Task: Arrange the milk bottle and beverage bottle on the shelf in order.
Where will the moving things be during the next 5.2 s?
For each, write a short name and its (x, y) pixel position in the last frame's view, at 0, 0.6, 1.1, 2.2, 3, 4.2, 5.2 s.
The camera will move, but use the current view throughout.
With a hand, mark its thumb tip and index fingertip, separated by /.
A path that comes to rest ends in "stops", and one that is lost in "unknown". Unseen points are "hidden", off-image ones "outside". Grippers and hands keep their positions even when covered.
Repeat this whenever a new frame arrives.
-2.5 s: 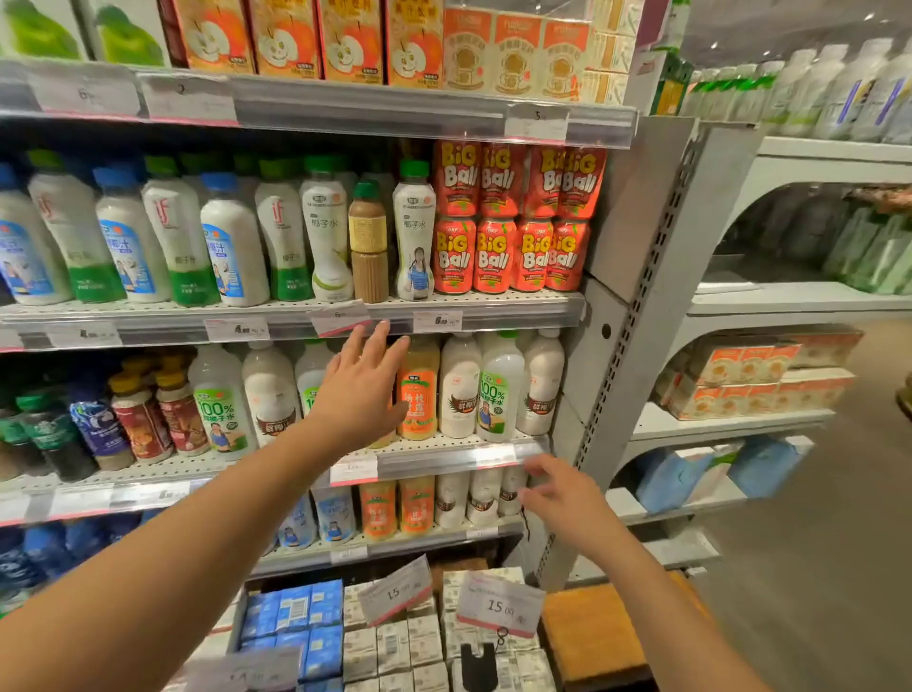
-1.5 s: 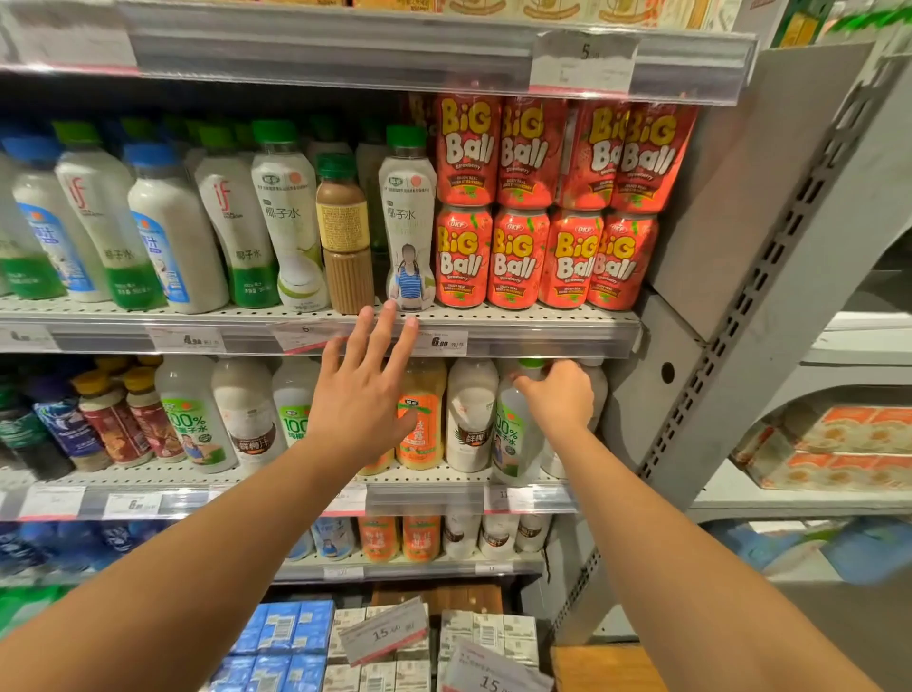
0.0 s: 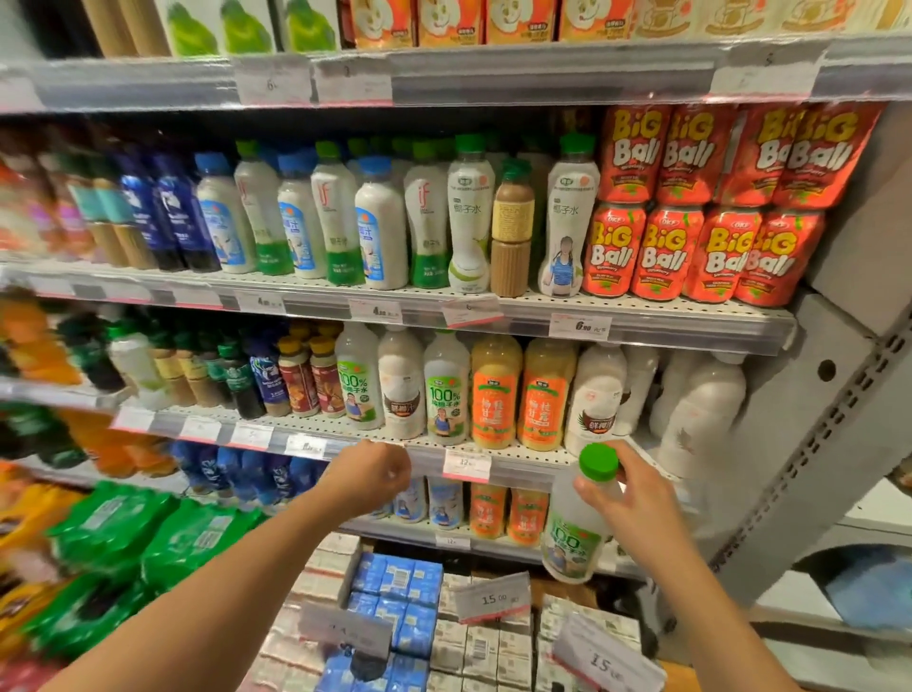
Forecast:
100% coconut water bottle with green cap: (577, 517) (490, 489) (486, 497) (417, 467) (380, 383) (393, 380) (399, 382)
white coconut milk bottle with white cap: (402, 382) (402, 382) (393, 388) (298, 384) (280, 389) (283, 389) (303, 398)
left hand: (404, 471)/(407, 472) (396, 350)/(381, 345) (408, 345)/(390, 348) (316, 335)/(315, 332) (308, 345)/(289, 348) (312, 346)/(291, 351) (324, 352)/(309, 352)
right hand: (572, 479)/(585, 461) (509, 466)/(523, 453) (509, 473)/(522, 459) (433, 439)/(446, 421) (374, 343)/(398, 348) (386, 410)/(409, 414) (297, 433)/(347, 393)

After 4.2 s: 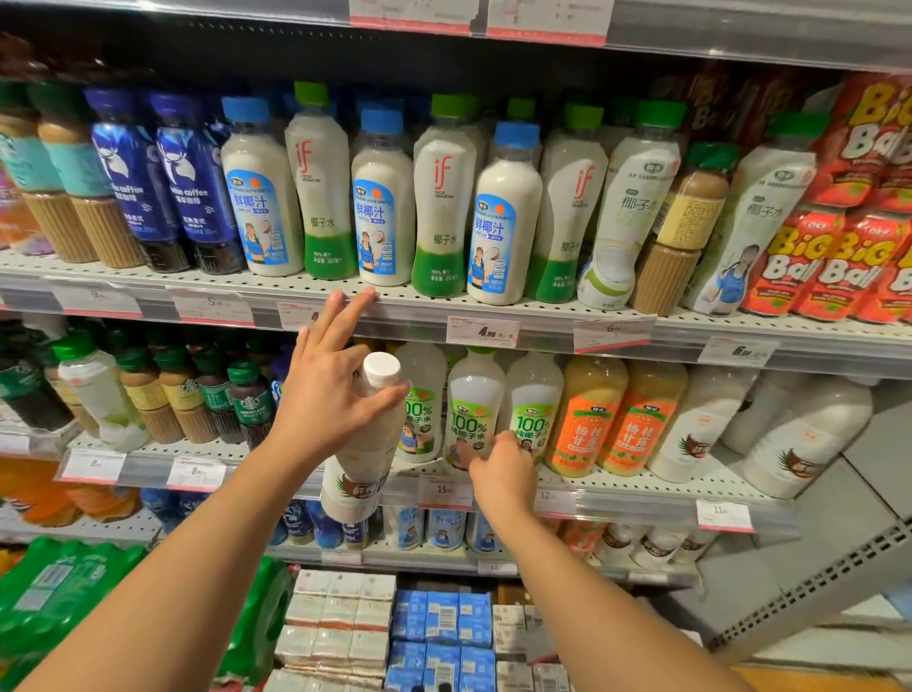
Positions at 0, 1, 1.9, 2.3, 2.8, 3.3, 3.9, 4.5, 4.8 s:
white coconut milk bottle with white cap: (362, 439) (395, 454) (583, 531) (594, 539) (644, 545) (769, 541) (764, 444) (757, 435) (751, 430)
left hand: (410, 384)/(374, 390) (437, 395)/(402, 390) (446, 360)/(409, 369) (441, 353)/(403, 366) (434, 369)/(422, 363) (689, 430)/(704, 372) (742, 419)/(728, 393) (746, 416)/(726, 419) (746, 415)/(726, 420)
right hand: (467, 447)/(494, 449) (400, 505)/(438, 436) (551, 545)/(592, 490) (564, 551)/(607, 500) (618, 548)/(665, 512) (744, 539)/(788, 506) (747, 456)/(779, 426) (754, 457)/(795, 466) (750, 444)/(787, 458)

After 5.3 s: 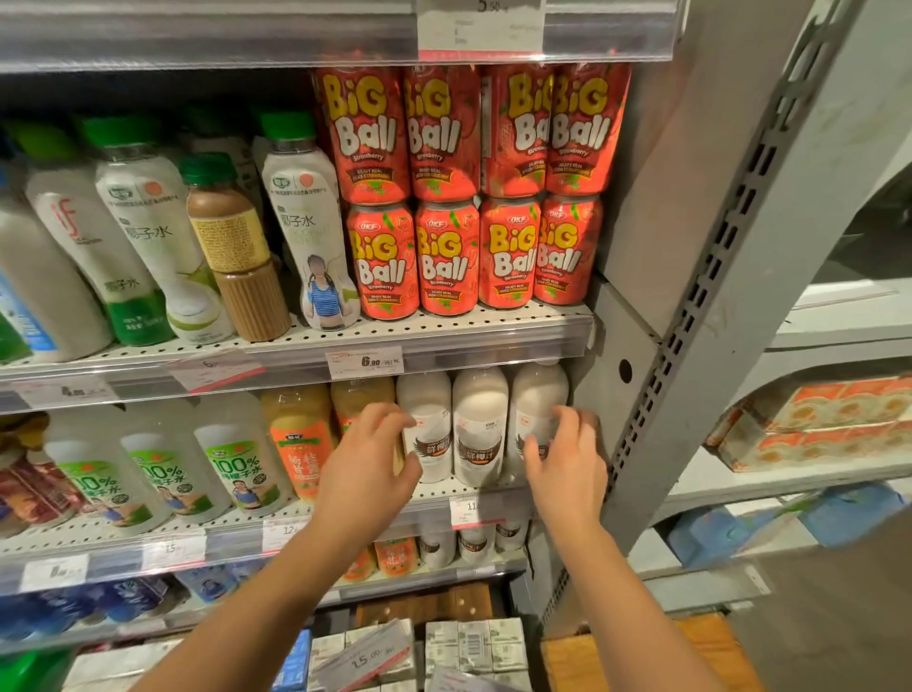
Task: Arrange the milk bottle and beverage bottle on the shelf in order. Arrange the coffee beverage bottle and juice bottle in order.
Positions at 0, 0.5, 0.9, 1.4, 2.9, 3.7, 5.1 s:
Starbucks latte bottle with yellow label: (235, 250) (235, 250) (235, 250) (235, 250) (235, 250) (223, 506) outside
left hand: (415, 452)/(414, 425) (430, 368)/(411, 390) (427, 371)/(406, 402) (427, 429)/(409, 390) (183, 458)/(179, 377) (143, 494)/(169, 434) outside
right hand: (530, 439)/(556, 417) (525, 383)/(544, 400) (523, 380)/(545, 385) (535, 432)/(555, 395) (186, 220)/(204, 108) (153, 491)/(220, 453) outside

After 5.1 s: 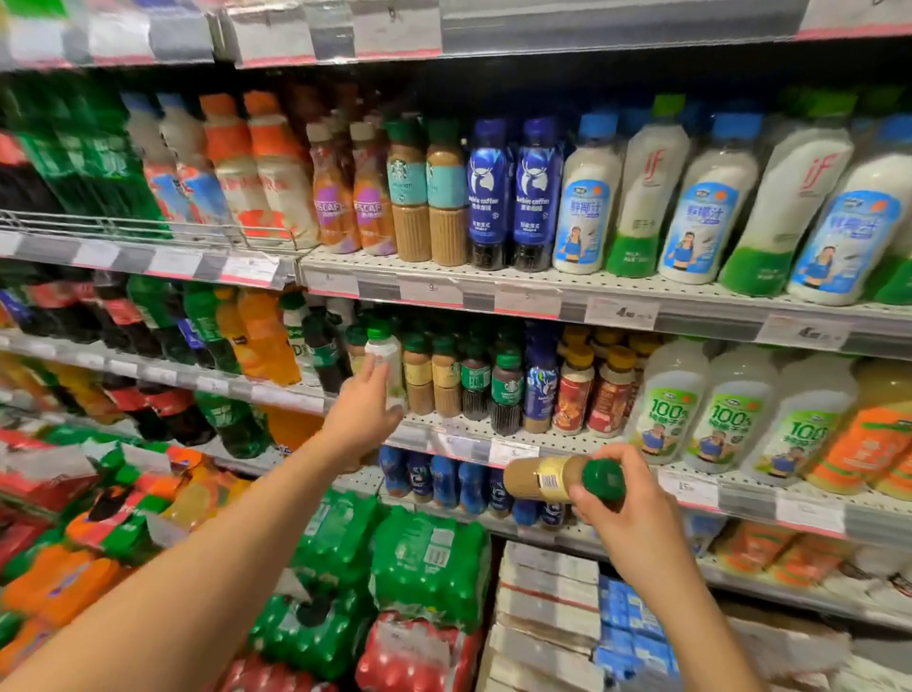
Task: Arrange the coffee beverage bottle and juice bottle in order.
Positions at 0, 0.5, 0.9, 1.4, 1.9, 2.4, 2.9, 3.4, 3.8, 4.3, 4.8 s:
Starbucks latte bottle with yellow label: (559, 478) (548, 475) (496, 449) (416, 396) (373, 377) (379, 377) (375, 376) (378, 372) (378, 372) (387, 373) (396, 371)
white coconut water bottle with dark green cap: (385, 364) (388, 373) (362, 393) (313, 440) (283, 464) (275, 484) (287, 488) (311, 493) (292, 501) (290, 508) (282, 512)
left hand: (399, 408)/(386, 359) (377, 347)/(391, 319) (355, 362)/(351, 341) (295, 411)/(295, 381) (269, 436)/(270, 402) (265, 453)/(265, 418) (276, 462)/(278, 427) (300, 470)/(302, 432) (283, 476)/(286, 439) (277, 485)/(280, 448) (270, 491)/(272, 453)
right hand: (569, 490)/(592, 471) (555, 481)/(569, 461) (507, 452)/(512, 428) (418, 396)/(424, 371) (358, 364)/(377, 341) (384, 353)/(367, 333) (371, 351)/(368, 322) (396, 355)/(404, 327) (408, 355)/(404, 330) (371, 349)/(380, 327) (378, 353)/(393, 322)

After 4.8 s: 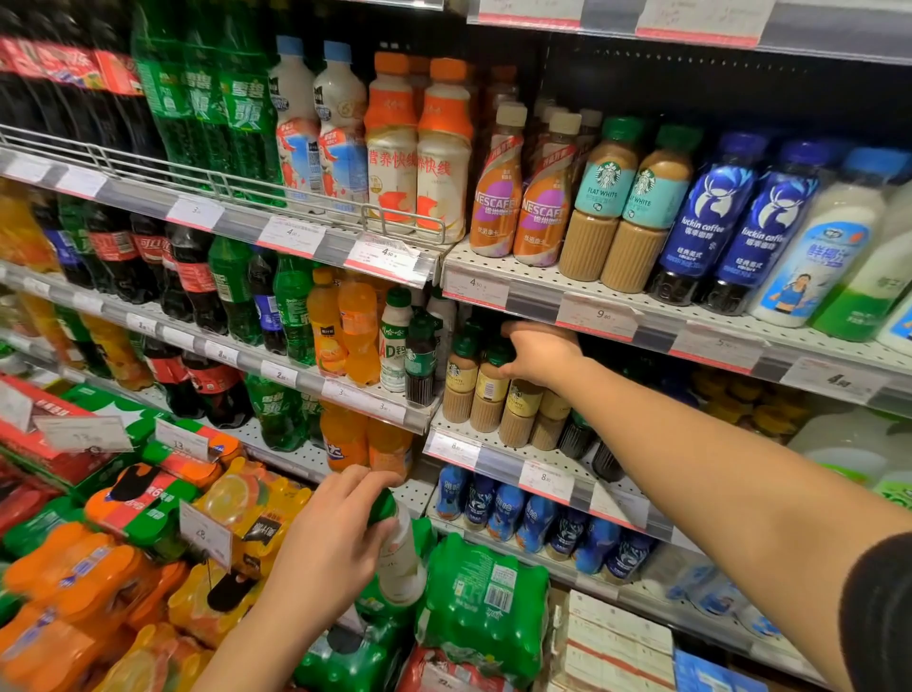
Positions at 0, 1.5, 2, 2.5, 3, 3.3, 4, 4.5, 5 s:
white coconut water bottle with dark green cap: (396, 549) (453, 544) (611, 529) outside outside outside outside outside outside
left hand: (395, 527)/(400, 481) (450, 519)/(456, 474) (606, 479)/(603, 436) outside outside outside outside outside outside
right hand: (494, 372)/(509, 339) (560, 394)/(563, 357) (597, 577)/(598, 492) (884, 589)/(878, 508) outside outside outside outside outside

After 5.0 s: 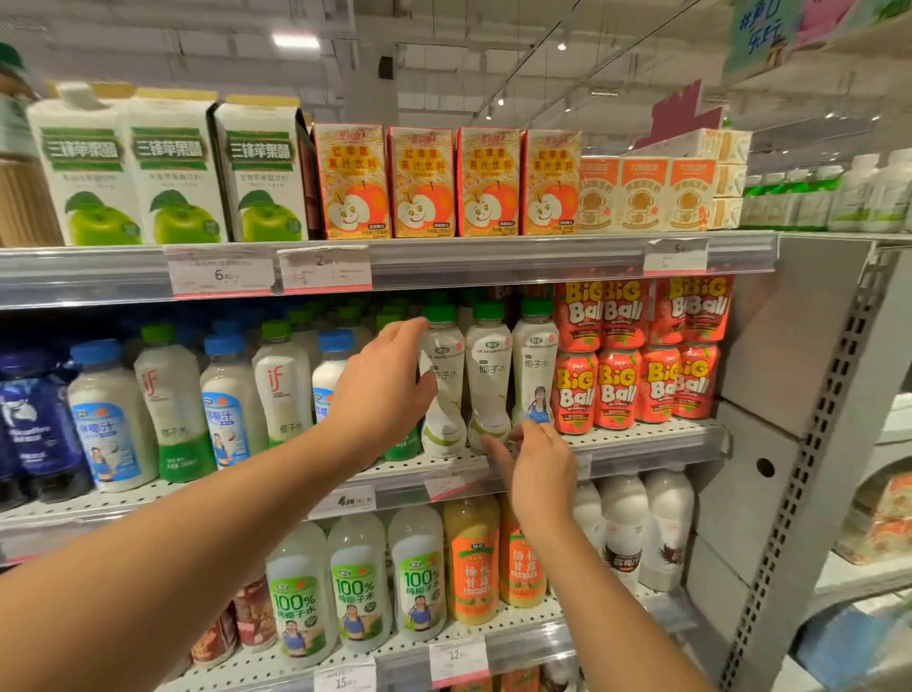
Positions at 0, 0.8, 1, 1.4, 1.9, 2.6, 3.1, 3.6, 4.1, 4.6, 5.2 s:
coconut milk bottle with blue cap and label: (333, 378) (333, 378) (333, 378) (333, 378) (333, 378) (339, 409) (319, 444) (293, 468) (265, 498) (175, 439) (162, 418)
if coconut water bottle with green base: (172, 402) (172, 402) (172, 402) (172, 402) (172, 402) (172, 402) (172, 402) (184, 408) (189, 409) (97, 532) (83, 593)
left hand: (432, 366)/(426, 313) (456, 347)/(423, 290) (452, 354)/(423, 291) (378, 419)/(388, 405) (214, 555)/(223, 493) (222, 551)/(225, 492) (227, 528)/(229, 494) (159, 348)/(129, 333) (180, 345)/(158, 354) (36, 444)/(19, 479) (52, 519)/(69, 517)
right hand: (487, 434)/(512, 441) (527, 429)/(555, 427) (528, 426)/(553, 430) (459, 414)/(461, 414) (314, 377)/(336, 319) (313, 400)/(345, 340) (281, 442)/(318, 371) (246, 464)/(292, 386) (213, 494)/(260, 412) (124, 432)/(172, 363) (135, 397)/(170, 330)

